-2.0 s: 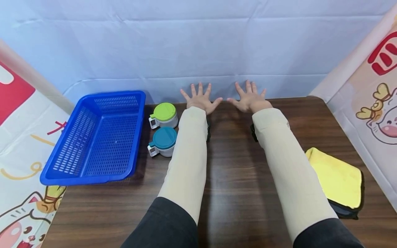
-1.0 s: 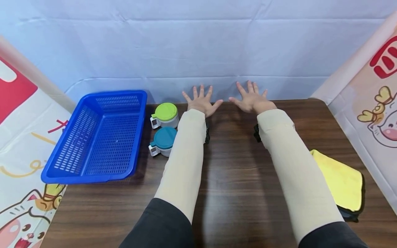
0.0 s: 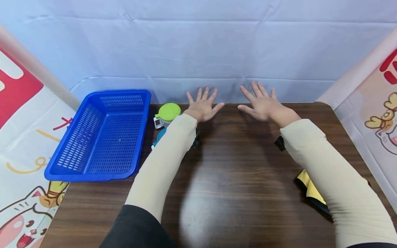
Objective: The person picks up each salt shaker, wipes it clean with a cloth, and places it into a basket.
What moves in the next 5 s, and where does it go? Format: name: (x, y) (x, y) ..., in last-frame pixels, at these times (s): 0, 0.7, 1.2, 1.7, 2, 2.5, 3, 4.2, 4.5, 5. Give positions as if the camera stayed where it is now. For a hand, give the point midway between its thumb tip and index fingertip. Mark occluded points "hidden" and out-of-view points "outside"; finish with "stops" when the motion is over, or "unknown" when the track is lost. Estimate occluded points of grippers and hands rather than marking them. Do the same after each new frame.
yellow and black cloth: (314, 192) (314, 192) (314, 192) (314, 192) (314, 192) (314, 192) (314, 192) (314, 192) (314, 192) (318, 171)
left hand: (225, 96) (229, 103) (230, 112) (216, 116) (204, 117) (183, 122) (173, 132) (164, 137) (161, 138) (158, 142)
right hand: (243, 96) (244, 104) unknown

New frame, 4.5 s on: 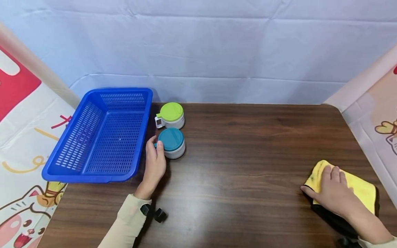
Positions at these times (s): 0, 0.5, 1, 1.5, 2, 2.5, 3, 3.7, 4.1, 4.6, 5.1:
salt shaker with teal lid: (171, 143) (171, 143) (171, 143) (172, 143) (172, 143) (171, 143) (172, 142) (175, 138) (179, 136) (185, 137) (195, 130)
yellow and black cloth: (343, 193) (344, 193) (344, 189) (330, 179) (322, 172) (316, 173) (313, 170) (307, 166) (303, 162) (294, 159) (283, 152)
left hand: (163, 138) (159, 143) (156, 143) (158, 146) (158, 146) (158, 146) (158, 145) (160, 142) (163, 140) (168, 137) (177, 130)
right hand: (319, 175) (324, 177) (331, 178) (328, 170) (332, 162) (334, 159) (322, 154) (317, 147) (311, 144) (302, 141) (290, 136)

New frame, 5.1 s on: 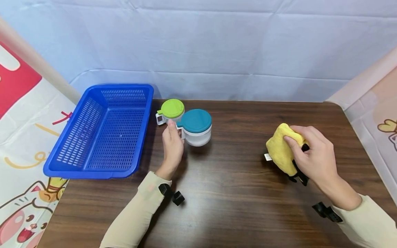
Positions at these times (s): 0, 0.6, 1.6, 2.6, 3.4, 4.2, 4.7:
salt shaker with teal lid: (197, 127) (217, 122) (234, 117) (237, 116) (235, 121) (233, 125) (232, 125)
yellow and black cloth: (285, 150) (270, 147) (236, 148) (234, 143) (237, 147) (248, 148) (255, 146)
left hand: (179, 127) (199, 119) (216, 119) (220, 122) (215, 123) stops
right hand: (292, 134) (274, 130) (234, 132) (238, 132) (243, 137) (253, 136) (259, 132)

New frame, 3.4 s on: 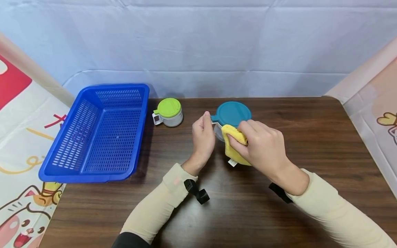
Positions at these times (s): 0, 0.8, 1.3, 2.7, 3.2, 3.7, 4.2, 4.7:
yellow and black cloth: (236, 146) (247, 147) (254, 145) (255, 135) (254, 133) (257, 131) (260, 131) (261, 136)
right hand: (241, 136) (251, 135) (258, 130) (262, 117) (260, 116) (260, 115) (265, 114) (269, 123)

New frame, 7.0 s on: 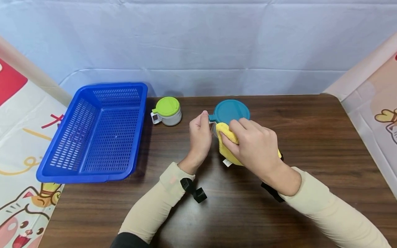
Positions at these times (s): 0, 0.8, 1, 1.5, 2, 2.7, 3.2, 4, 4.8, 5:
salt shaker with teal lid: (231, 116) (228, 120) (228, 122) (227, 122) (226, 122) (225, 123) (226, 123) (227, 123) (225, 120) (225, 119)
yellow and black cloth: (230, 145) (237, 148) (239, 148) (246, 146) (250, 143) (252, 140) (253, 135) (256, 130) (260, 131) (261, 132)
right hand: (236, 134) (240, 135) (243, 136) (248, 131) (253, 127) (257, 121) (258, 117) (259, 113) (266, 115) (267, 116)

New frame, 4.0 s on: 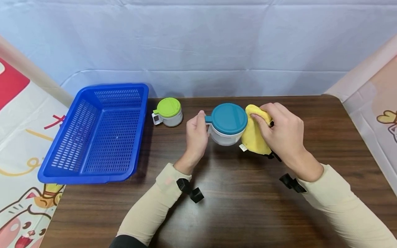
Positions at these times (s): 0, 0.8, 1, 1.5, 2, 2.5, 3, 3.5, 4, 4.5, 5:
salt shaker with teal lid: (228, 124) (226, 121) (226, 120) (225, 118) (226, 118) (229, 117) (231, 115) (231, 115) (231, 117) (230, 120) (229, 122)
yellow and black cloth: (257, 131) (261, 132) (262, 133) (260, 139) (247, 146) (229, 147) (224, 143) (226, 143) (227, 145) (232, 147) (240, 148)
right hand: (260, 114) (267, 116) (268, 117) (266, 124) (251, 134) (232, 136) (228, 134) (231, 133) (233, 135) (237, 136) (243, 135)

